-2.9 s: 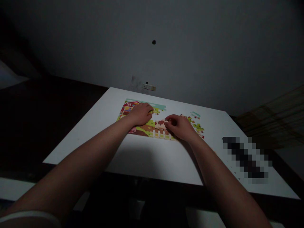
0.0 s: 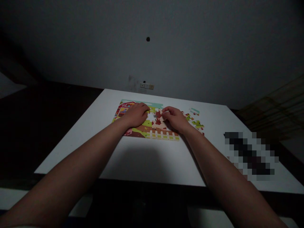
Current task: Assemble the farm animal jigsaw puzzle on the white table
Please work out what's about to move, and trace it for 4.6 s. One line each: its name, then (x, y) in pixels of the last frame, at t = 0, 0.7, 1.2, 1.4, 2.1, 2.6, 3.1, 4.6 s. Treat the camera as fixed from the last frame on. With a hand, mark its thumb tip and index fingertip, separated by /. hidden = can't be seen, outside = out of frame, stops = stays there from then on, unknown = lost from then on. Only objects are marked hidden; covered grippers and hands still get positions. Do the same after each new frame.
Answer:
yellow and brown puzzle piece: (182, 115) (182, 115) (182, 115) (182, 115) (182, 115) (181, 115) (182, 115) (171, 120)
left hand: (147, 113)/(150, 111) (146, 113)/(149, 111) (146, 113)/(149, 111) (146, 113)/(149, 111) (146, 113)/(149, 111) (146, 113)/(149, 111) (143, 113)/(149, 110) (141, 108)/(144, 108)
right hand: (162, 115)/(162, 114) (161, 115)/(163, 107) (154, 115)/(156, 113) (153, 115)/(155, 114) (162, 116)/(160, 116) (180, 119)/(178, 115) (184, 121)/(181, 109) (196, 136)/(198, 130)

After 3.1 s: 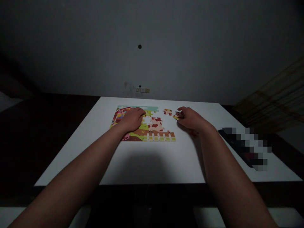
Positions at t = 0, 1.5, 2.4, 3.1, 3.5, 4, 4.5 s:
yellow and brown puzzle piece: (178, 116) (166, 122) stops
green and red puzzle piece: hidden (194, 130) (167, 143) (154, 118) (146, 117) stops
left hand: (140, 117)/(145, 114) (137, 113)/(140, 112) (140, 114)/(138, 109) stops
right hand: (180, 121)/(177, 110) (193, 135)/(194, 129) (166, 139)/(165, 131) (153, 123)/(150, 116) (150, 119)/(145, 113) (150, 119)/(150, 119) (148, 119)/(148, 118)

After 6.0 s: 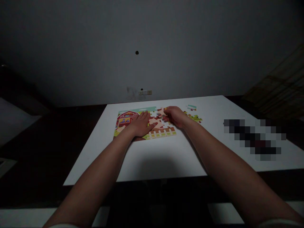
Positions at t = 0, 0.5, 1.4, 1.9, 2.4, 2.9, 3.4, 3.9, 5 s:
brown spotted puzzle piece: (163, 112) (162, 119) (162, 121) (162, 122) (163, 122) (166, 129) stops
green puzzle piece with brown tabs: hidden hidden hidden hidden hidden (181, 112) (175, 113) (173, 116) (164, 116)
left hand: (155, 124)/(150, 114) (153, 122)/(146, 112) (153, 122)/(147, 113) (153, 122)/(148, 113) (160, 127)/(163, 127) (159, 127)/(163, 125) (150, 120)/(145, 112) (150, 121)/(148, 117) (152, 123)/(152, 120)
right hand: (163, 112)/(165, 110) (165, 120)/(165, 118) (163, 120)/(165, 120) (162, 121)/(163, 122) (169, 125)/(162, 121) (181, 117)/(176, 113) (177, 117)/(171, 110) (174, 119)/(169, 115) (165, 117)/(163, 115)

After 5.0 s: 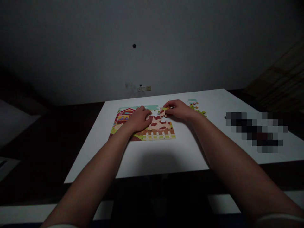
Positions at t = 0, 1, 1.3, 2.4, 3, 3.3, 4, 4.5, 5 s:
green puzzle piece with brown tabs: (163, 111) (166, 115) (166, 115) (165, 117) (169, 120) stops
light blue corner puzzle piece: (193, 101) (193, 101) (193, 101) (193, 101) hidden hidden (184, 103) (170, 106) (167, 107)
left hand: (152, 118)/(151, 116) (152, 118)/(151, 115) (152, 118)/(151, 115) (152, 118)/(152, 115) (152, 118)/(152, 115) (152, 118)/(152, 115) (145, 115)/(140, 109) (145, 114)/(138, 114) (148, 116)/(144, 109)
right hand: (164, 113)/(162, 111) (164, 116)/(166, 115) (163, 116)/(167, 114) (164, 120)/(163, 118) (184, 108)/(183, 105) (184, 108)/(184, 105) (185, 108)/(183, 104) (170, 104)/(170, 104) (169, 109)/(166, 104)

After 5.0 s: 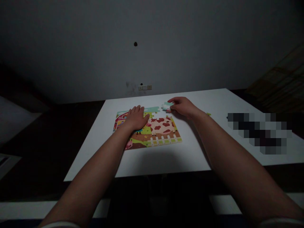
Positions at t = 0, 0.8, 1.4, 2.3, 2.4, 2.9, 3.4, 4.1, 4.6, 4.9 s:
green edge puzzle piece: (196, 108) (196, 108) (189, 108) (189, 110) (187, 110) (179, 112) (172, 109) (168, 115) stops
right hand: (170, 108)/(166, 103) (166, 109)/(164, 107) (187, 112)/(187, 108) (191, 116)/(182, 108) (188, 116)/(180, 108) (178, 118)/(169, 108) (165, 108)/(165, 102) (166, 115)/(164, 114) (166, 116)/(164, 115) (167, 114)/(165, 114)

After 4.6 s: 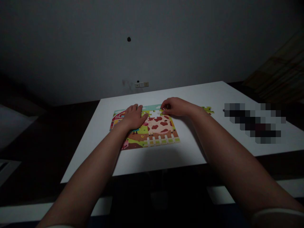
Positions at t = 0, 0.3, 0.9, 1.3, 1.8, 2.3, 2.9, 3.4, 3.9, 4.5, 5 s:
lime green puzzle piece: (208, 110) (208, 110) (208, 110) (208, 110) (208, 110) (208, 110) (208, 110) (195, 113) (174, 106) (153, 109) (151, 113)
right hand: (162, 113)/(161, 111) (164, 110)/(162, 110) (166, 115)/(162, 111) (166, 114)/(164, 110) (165, 114)/(163, 115) (160, 120)/(161, 111) (160, 122)/(160, 111) (197, 114)/(190, 108) (178, 111)/(171, 101) (153, 110)/(156, 108) (155, 112)/(153, 112)

